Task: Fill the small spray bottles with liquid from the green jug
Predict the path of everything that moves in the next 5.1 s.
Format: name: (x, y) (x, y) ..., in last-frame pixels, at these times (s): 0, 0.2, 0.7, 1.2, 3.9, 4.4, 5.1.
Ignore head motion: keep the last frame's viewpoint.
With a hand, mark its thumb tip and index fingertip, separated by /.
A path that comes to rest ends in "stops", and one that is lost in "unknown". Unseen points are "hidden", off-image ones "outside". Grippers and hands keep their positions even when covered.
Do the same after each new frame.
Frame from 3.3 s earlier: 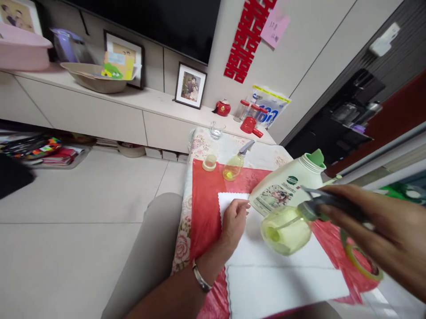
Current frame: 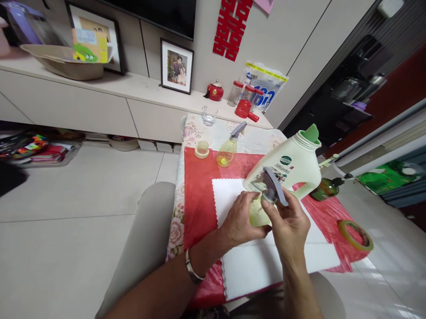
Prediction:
translucent yellow-green spray bottle: (260, 213) (260, 213) (246, 196) (236, 189) (244, 192) stops
grey trigger spray head with tube: (274, 187) (301, 177) (272, 199) (254, 212) stops
large pale green detergent jug: (288, 168) (288, 168) (288, 168) (288, 168) (323, 217) (317, 215) (318, 213)
left hand: (269, 228)/(261, 196) (268, 230)/(261, 196) (255, 205)/(241, 182) (244, 195)/(229, 176) (249, 201)/(240, 179) stops
right hand: (264, 202)/(274, 187) (292, 196)/(298, 184) unknown

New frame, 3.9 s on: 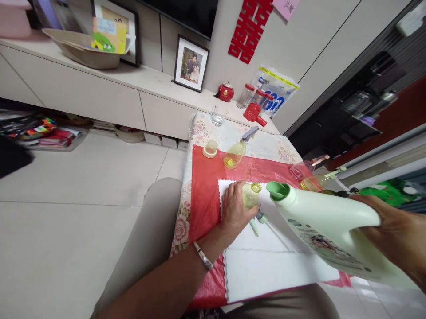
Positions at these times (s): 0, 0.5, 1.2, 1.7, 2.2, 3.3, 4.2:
large pale green detergent jug: (336, 230) (331, 228) (330, 225) (330, 224) (331, 225) (331, 220) (333, 216)
right hand: (358, 224)/(346, 204) (351, 221)/(338, 198) (354, 220)/(341, 200) (355, 215)/(343, 197) (357, 214)/(345, 196) stops

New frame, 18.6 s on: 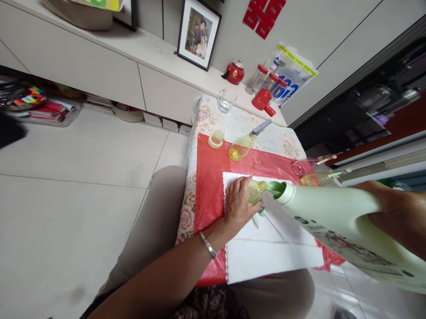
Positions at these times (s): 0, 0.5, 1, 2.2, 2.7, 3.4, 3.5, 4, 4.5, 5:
translucent yellow-green spray bottle: (256, 192) (256, 192) (255, 192) (250, 191) (250, 191) (252, 192) (252, 192) (259, 203) stops
grey trigger spray head with tube: (260, 212) (260, 212) (260, 212) (260, 212) (260, 212) (260, 212) (268, 217) (385, 229) (385, 197) (287, 193)
large pale green detergent jug: (343, 229) (343, 230) (343, 231) (333, 197) (339, 202) stops
left hand: (258, 202)/(253, 178) (257, 202)/(253, 178) (257, 201)/(253, 178) (252, 199)/(252, 179) (255, 198)/(248, 177) (257, 198)/(251, 177) (256, 200)/(250, 177) (262, 212)/(260, 188) (262, 215)/(263, 190) (264, 215)/(267, 192)

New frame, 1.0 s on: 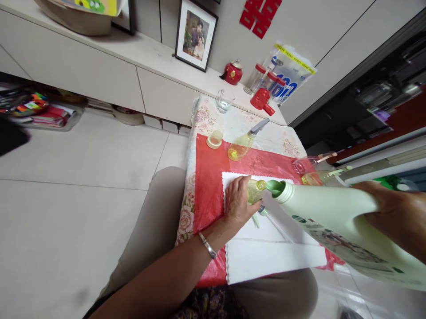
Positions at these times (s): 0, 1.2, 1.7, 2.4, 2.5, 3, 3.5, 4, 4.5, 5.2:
translucent yellow-green spray bottle: (255, 191) (250, 191) (249, 191) (251, 192) (252, 191) (259, 202) (260, 204) (259, 203) (260, 204) (266, 210)
grey trigger spray head with tube: (260, 211) (260, 211) (260, 211) (260, 211) (268, 216) (385, 225) (383, 192) (285, 191) (282, 194) (280, 193)
large pale green detergent jug: (341, 228) (332, 194) (338, 199) stops
left hand: (257, 201)/(252, 177) (252, 199)/(251, 178) (255, 197)/(247, 177) (256, 197)/(250, 176) (256, 199)/(249, 176) (262, 212)/(260, 187) (262, 215)/(263, 189) (264, 215)/(266, 191) (266, 214)/(267, 190) (266, 214)/(271, 191)
right hand: (362, 219)/(349, 198) (320, 188)/(317, 190) unknown

